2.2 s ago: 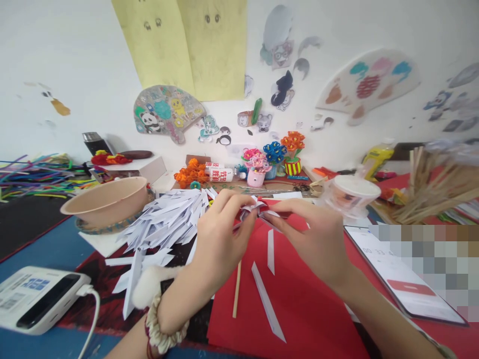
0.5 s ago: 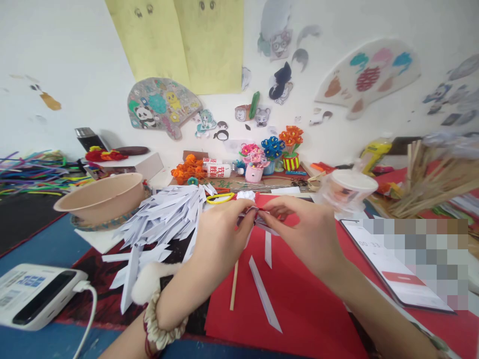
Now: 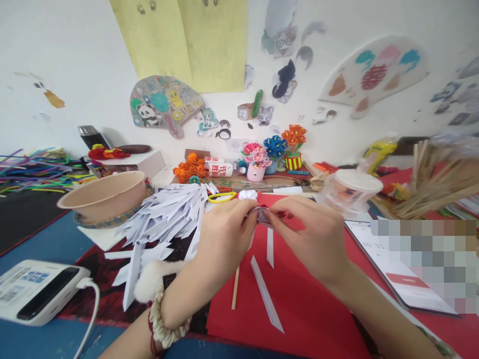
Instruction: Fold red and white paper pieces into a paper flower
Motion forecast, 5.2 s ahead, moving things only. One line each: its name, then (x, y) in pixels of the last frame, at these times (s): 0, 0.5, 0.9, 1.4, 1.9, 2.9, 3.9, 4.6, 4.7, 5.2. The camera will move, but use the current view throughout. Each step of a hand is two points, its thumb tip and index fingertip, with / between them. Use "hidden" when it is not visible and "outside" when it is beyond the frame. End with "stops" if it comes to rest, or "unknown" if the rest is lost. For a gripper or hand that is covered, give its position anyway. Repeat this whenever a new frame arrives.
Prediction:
red and white paper flower: (262, 215) (255, 209) (260, 206) (268, 204) (268, 203) (273, 221) (267, 246) (275, 237) (274, 228) (260, 212)
left hand: (251, 212)/(258, 213) (242, 204)/(243, 204) (251, 203)/(251, 200) (267, 210)/(266, 218) (262, 205)/(264, 217) (265, 220)/(253, 233) (258, 230)/(248, 241) (266, 241)/(268, 228) (268, 231)/(262, 220) (263, 208)/(258, 196)
right hand: (270, 210)/(269, 221) (254, 223)/(252, 197) (259, 211)/(256, 205) (278, 203)/(277, 195) (272, 208)/(280, 189) (281, 252)/(270, 230) (272, 279)/(265, 252) (288, 269)/(262, 237) (287, 247)/(259, 214) (246, 235)/(250, 184)

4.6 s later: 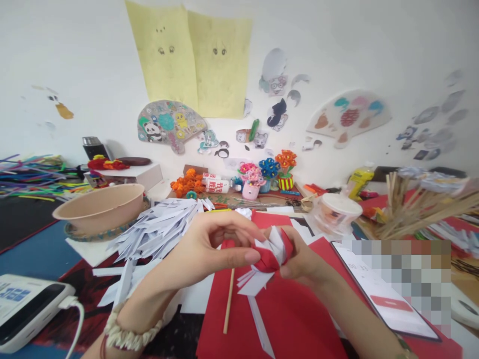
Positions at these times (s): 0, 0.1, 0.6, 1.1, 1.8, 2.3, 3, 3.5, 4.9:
red and white paper flower: (269, 254) (269, 246) (256, 231) (260, 226) (263, 220) (268, 224) (256, 246) (257, 243) (260, 244)
left hand: (262, 258)/(264, 245) (263, 249)/(258, 238) (260, 227)/(255, 216) (250, 219)/(242, 205) (243, 217)/(240, 219) (235, 209)/(235, 211) (249, 230)/(252, 238) (254, 231)/(256, 231) (250, 231)/(259, 239)
right hand: (281, 285)/(258, 255) (280, 264)/(256, 232) (243, 253)/(248, 204) (258, 240)/(251, 225) (259, 224)/(255, 226) (263, 218)/(258, 218) (247, 248)/(254, 260) (246, 247)/(251, 253) (246, 246)/(250, 251)

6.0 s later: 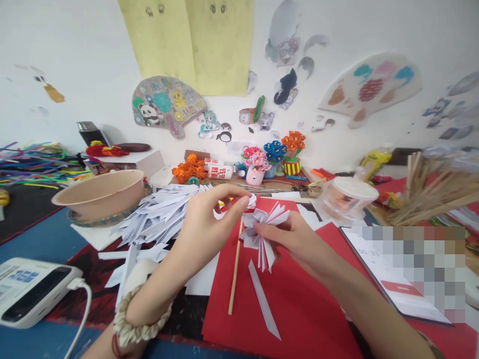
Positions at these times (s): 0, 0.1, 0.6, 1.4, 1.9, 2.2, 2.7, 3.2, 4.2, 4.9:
red and white paper flower: (261, 229) (261, 231) (256, 220) (253, 224) (254, 222) (256, 228) (262, 236) (248, 216) (261, 244) (274, 209)
left hand: (247, 200)/(251, 203) (255, 208)/(252, 207) (240, 198)/(239, 215) (260, 209)/(250, 217) (259, 207)/(246, 213) (265, 214)/(251, 219) (267, 214)/(252, 228) (247, 196)/(237, 214) (263, 218)/(255, 226) (260, 213)/(250, 215)
right hand: (251, 225)/(261, 243) (251, 226)/(261, 244) (253, 225)/(247, 232) (253, 231)/(257, 249) (256, 225)/(248, 225) (253, 234)/(249, 232) (266, 212)/(269, 212) (266, 223)/(254, 214) (269, 233)/(264, 232) (281, 199)/(266, 186)

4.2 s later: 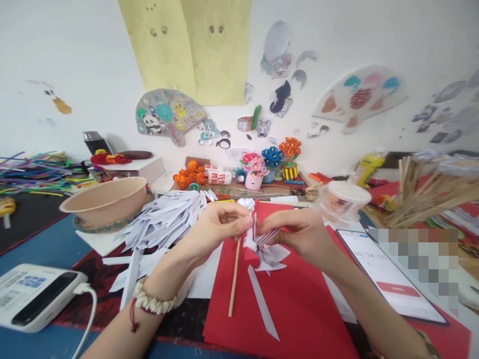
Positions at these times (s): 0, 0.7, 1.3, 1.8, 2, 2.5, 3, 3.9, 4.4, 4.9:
red and white paper flower: (259, 246) (270, 213) (270, 212) (271, 222) (268, 227) (265, 216) (263, 214) stops
left hand: (260, 221)/(253, 229) (257, 217)/(248, 218) (254, 223)/(263, 220) (255, 221)/(260, 229) (254, 220)/(260, 230) (257, 212)/(248, 212) (250, 209)/(245, 210) (251, 207)/(244, 218) (257, 206)/(249, 221) (252, 208)/(243, 215)
right hand: (267, 236)/(261, 235) (276, 203)/(262, 191) (267, 217)/(260, 210) (267, 229)/(264, 232) (264, 234)/(264, 239) (263, 217)/(261, 220) (262, 216)/(260, 219) (263, 214)/(258, 214) stops

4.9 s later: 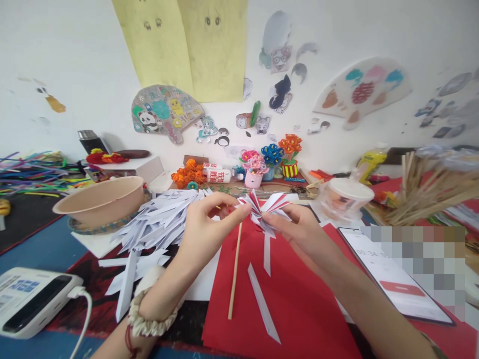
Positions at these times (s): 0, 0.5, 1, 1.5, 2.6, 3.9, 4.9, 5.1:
left hand: (252, 207)/(243, 215) (255, 215)/(247, 222) (256, 224)/(247, 226) (255, 224)/(243, 231) (254, 221)/(251, 230) (251, 209)/(246, 222) (254, 214)/(252, 220) (253, 214)/(250, 225)
right hand: (262, 213)/(256, 212) (260, 216)/(254, 213) (258, 223)/(250, 217) (260, 220)/(251, 212) (268, 219)/(258, 211) (256, 223)/(259, 212) (265, 225)/(275, 231) (263, 227)/(266, 227)

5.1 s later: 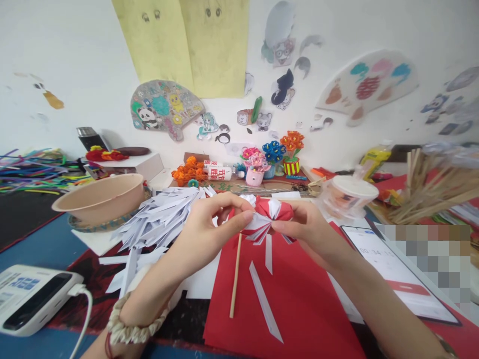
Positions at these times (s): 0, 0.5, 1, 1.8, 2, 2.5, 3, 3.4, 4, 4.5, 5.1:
left hand: (254, 212)/(251, 223) (248, 215)/(248, 228) (246, 218)/(244, 235) (250, 216)/(250, 220) (256, 218)/(255, 225) (256, 216)/(253, 224) (247, 208)/(243, 223) (252, 209)/(252, 217) (249, 210)/(250, 219) (247, 211)/(248, 223) (252, 209)/(246, 223)
right hand: (265, 226)/(268, 226) (262, 229)/(265, 225) (260, 233)/(262, 230) (265, 226)/(270, 222) (264, 228)/(270, 225) (264, 228)/(265, 222) (263, 228)/(265, 220) (266, 220)/(271, 216) (269, 220)/(276, 220) (266, 226)/(275, 227) (268, 223)/(272, 219)

